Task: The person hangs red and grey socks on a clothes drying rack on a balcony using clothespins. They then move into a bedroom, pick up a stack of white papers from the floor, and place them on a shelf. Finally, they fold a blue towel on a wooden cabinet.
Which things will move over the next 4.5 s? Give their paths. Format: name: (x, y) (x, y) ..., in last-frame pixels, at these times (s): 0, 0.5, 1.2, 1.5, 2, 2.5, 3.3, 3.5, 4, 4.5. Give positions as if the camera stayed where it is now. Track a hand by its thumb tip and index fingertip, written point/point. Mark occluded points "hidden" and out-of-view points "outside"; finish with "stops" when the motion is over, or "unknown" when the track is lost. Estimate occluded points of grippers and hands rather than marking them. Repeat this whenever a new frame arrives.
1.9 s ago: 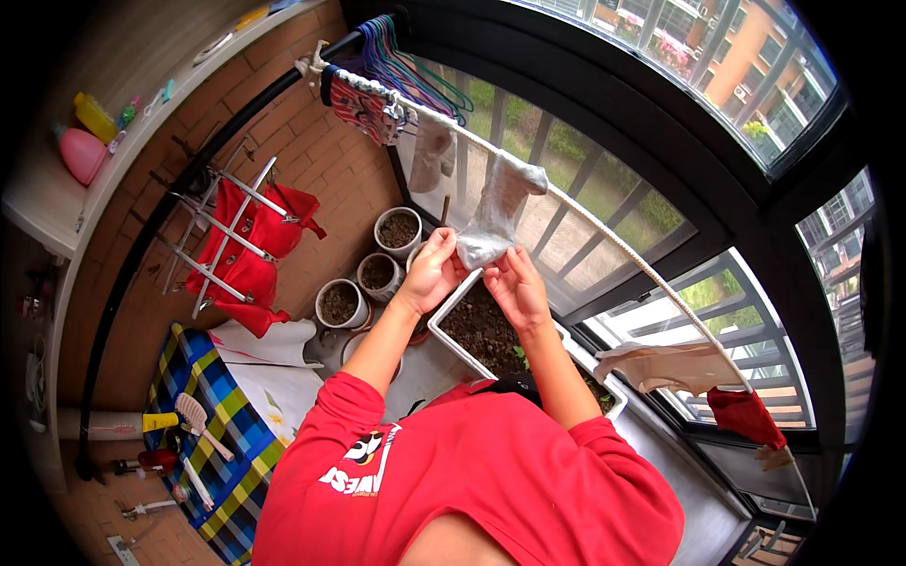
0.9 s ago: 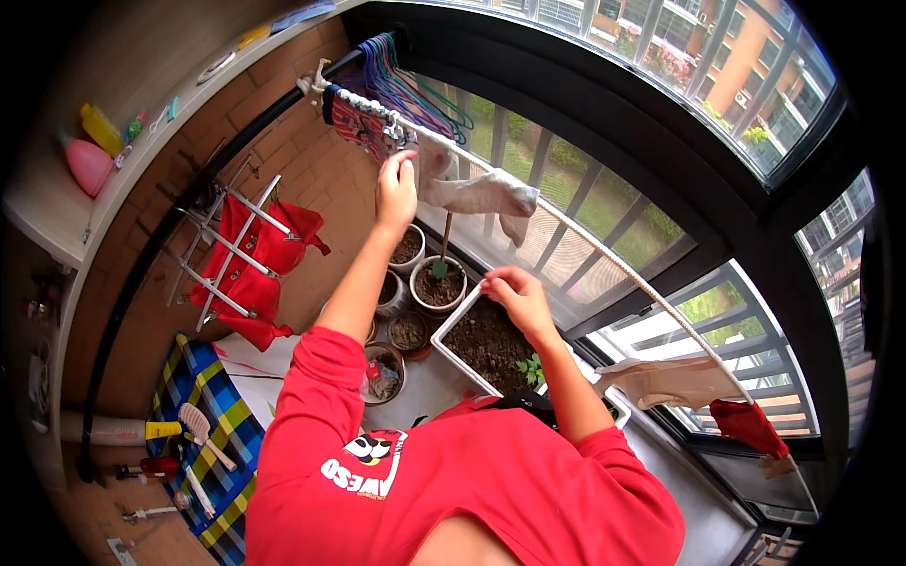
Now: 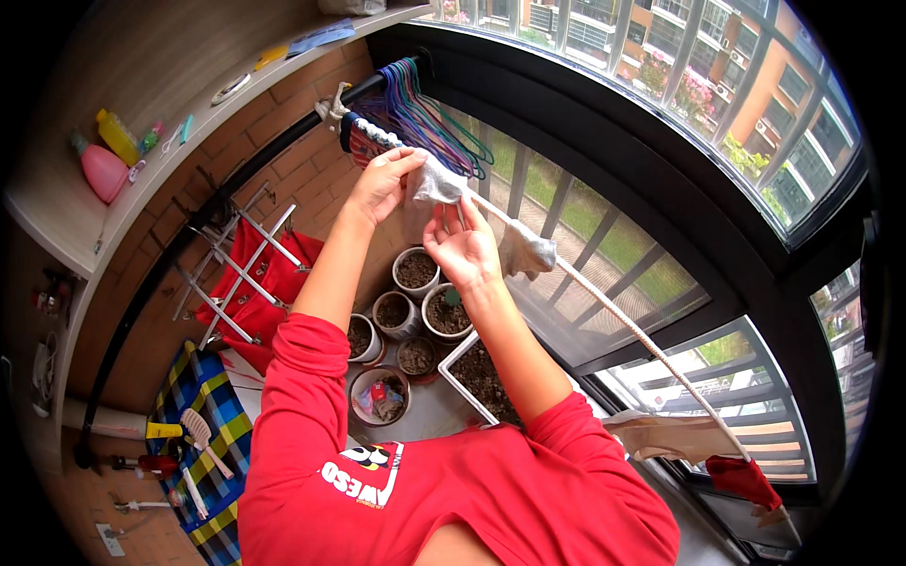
grey sock: (525, 250) (525, 250) (525, 250) (525, 250) (525, 250) (525, 250) (525, 250) (525, 250) (517, 244) (493, 218)
grey sock: (430, 190) (442, 210) (446, 220) (444, 223) (443, 227) (440, 217) (444, 196) stops
left hand: (421, 155)/(426, 154) (436, 182)/(442, 190) (428, 254)/(434, 252) (421, 264)/(427, 263) (411, 251)/(431, 245) (408, 226)/(422, 232) (430, 159)/(431, 159) (433, 166)/(426, 165) (505, 219)/(503, 220) (469, 268)/(467, 264)
right hand: (468, 197)/(460, 195) (461, 214)/(463, 211) (446, 259)/(449, 255) (444, 268)/(442, 268) (452, 271)/(447, 266) (438, 263)/(444, 247) (471, 203)/(468, 198) (463, 230)/(460, 220) (522, 276)/(530, 256) (478, 333)/(472, 317)

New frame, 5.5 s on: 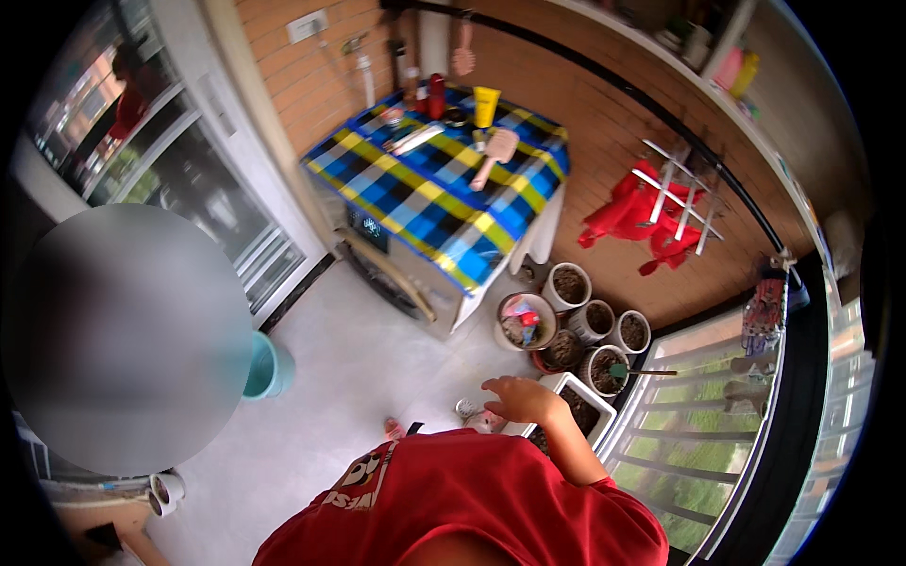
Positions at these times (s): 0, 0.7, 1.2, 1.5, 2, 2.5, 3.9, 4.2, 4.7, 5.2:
left hand: (394, 438)/(386, 443) (346, 468)/(350, 475) (312, 494)/(331, 503) (284, 498)/(297, 504) (222, 470)/(233, 479) (143, 416)/(150, 423) (159, 423)/(161, 426) (157, 425)/(157, 434) (163, 424)/(163, 433) (152, 412)/(152, 413)
right hand: (487, 408)/(486, 389) (314, 374)/(311, 363) (217, 410)/(216, 406) (170, 431)/(171, 427) (133, 372)/(136, 367) (101, 367)/(104, 368) (142, 352)/(142, 353) (152, 351)/(149, 349) stops

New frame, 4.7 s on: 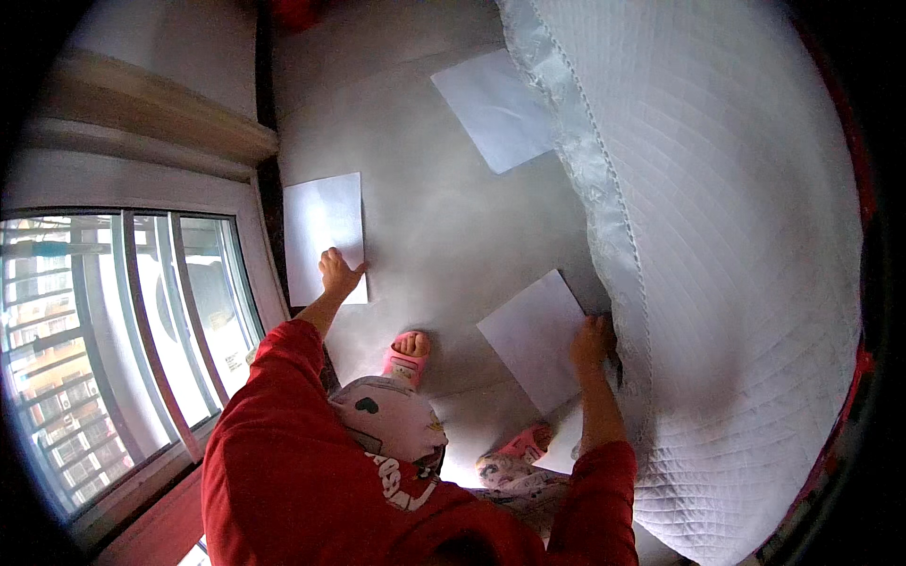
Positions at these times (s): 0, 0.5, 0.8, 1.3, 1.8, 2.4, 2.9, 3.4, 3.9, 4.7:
white paper sheet: (324, 236) (358, 238) (466, 248) (491, 278) (511, 314) (542, 309) (545, 329) (574, 271) hidden hidden
white paper sheet: (539, 340) (536, 339) (534, 330) (542, 220) (553, 254) hidden hidden hidden hidden hidden
white paper sheet: (494, 109) (494, 109) (494, 109) (494, 109) (491, 108) (505, 172) (459, 302) (508, 291) (494, 296) hidden
left hand: (363, 267)/(338, 252) (389, 266)/(388, 262) (462, 293)/(463, 286) (502, 323)/(502, 317) (497, 176)/(499, 161) (486, 226)/(497, 219) (466, 227)/(467, 222) (457, 201)/(452, 196) (444, 264)/(450, 253) unknown
right hand: (579, 330)/(590, 321) (584, 325)/(589, 316) (576, 328)/(581, 322) (531, 290)/(529, 289) (546, 333)/(548, 330) (576, 325)/(580, 318) (563, 304)/(557, 296) (561, 296)/(549, 293) (529, 287)/(522, 282) unknown

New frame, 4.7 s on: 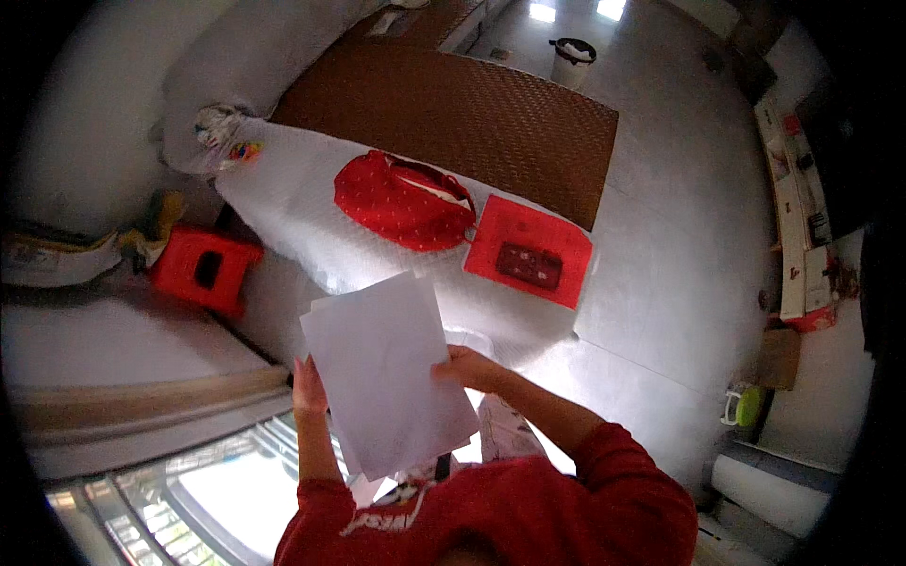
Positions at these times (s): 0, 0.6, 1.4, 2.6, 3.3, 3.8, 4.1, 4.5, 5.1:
white paper sheet: (386, 374) (532, 385) (746, 202) outside outside outside outside outside outside
left hand: (300, 355)/(324, 341) (456, 264)/(486, 259) (699, 214)/(686, 211) (667, 16)/(661, 19) outside outside outside outside outside
right hand: (433, 370)/(423, 361) (549, 384)/(533, 378) (738, 236)/(725, 236) (700, 36)/(695, 40) outside outside outside outside outside

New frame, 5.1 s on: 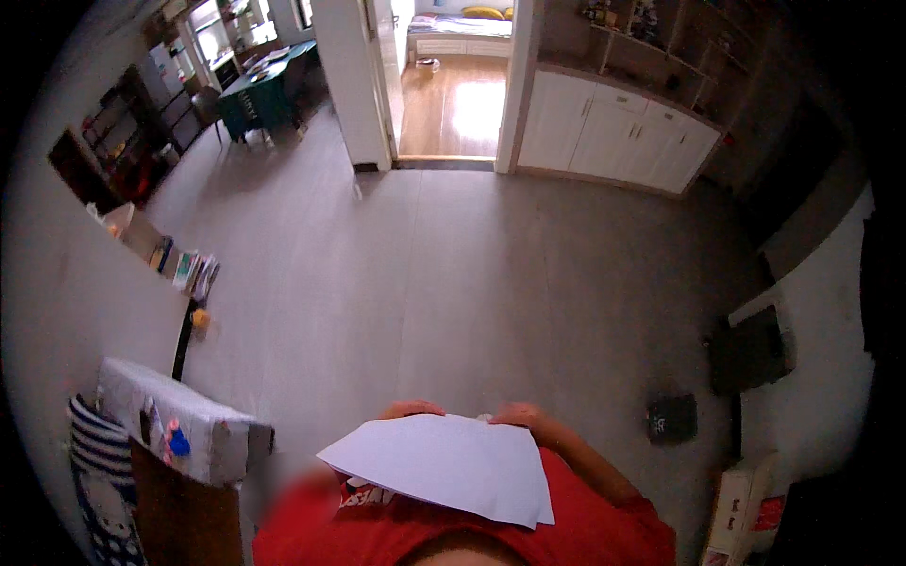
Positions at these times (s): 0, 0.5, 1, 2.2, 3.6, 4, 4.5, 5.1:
white paper sheet: (450, 464) (468, 240) (445, 142) (440, 50) (511, 29) (539, 33) (575, 47) (602, 63)
left hand: (430, 427)/(442, 416) (450, 235)/(456, 233) (441, 137)/(445, 140) (427, 56)/(427, 61) (499, 30)/(497, 32) (527, 33)/(526, 34) (563, 42)/(560, 44) (594, 55)/(593, 60)
right hand: (503, 437)/(489, 423) (507, 225)/(496, 216) (476, 132)/(470, 130) (450, 53)/(451, 58) (513, 32)/(513, 34) (533, 34)/(531, 35) (563, 48)/(561, 48) (587, 61)/(589, 63)

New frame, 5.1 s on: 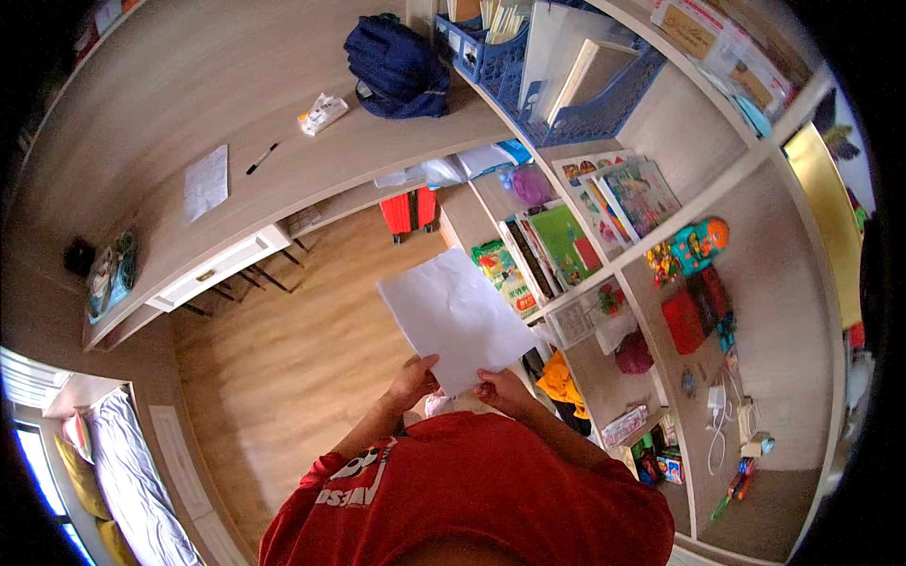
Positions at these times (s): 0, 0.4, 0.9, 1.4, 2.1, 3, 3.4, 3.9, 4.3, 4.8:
white paper sheet: (454, 318) (481, 235) (474, 200) (471, 211) (497, 195) hidden hidden hidden hidden hidden
left hand: (435, 354)/(446, 354) (464, 273)/(468, 271) (459, 224)/(462, 225) (451, 233)/(452, 235) (478, 204)/(479, 206) (470, 175)/(470, 176) (436, 310)/(433, 315) (388, 389)/(384, 397) (343, 420)/(345, 423) (262, 450)/(263, 447)
right hand: (477, 377)/(474, 369) (498, 283)/(497, 283) (532, 216)/(533, 219) (526, 163)/(528, 155) (528, 160)/(535, 156) (484, 276)/(482, 281) (459, 297)/(459, 301) (422, 334)/(420, 329) (335, 346)/(333, 338) (204, 363)/(206, 360)

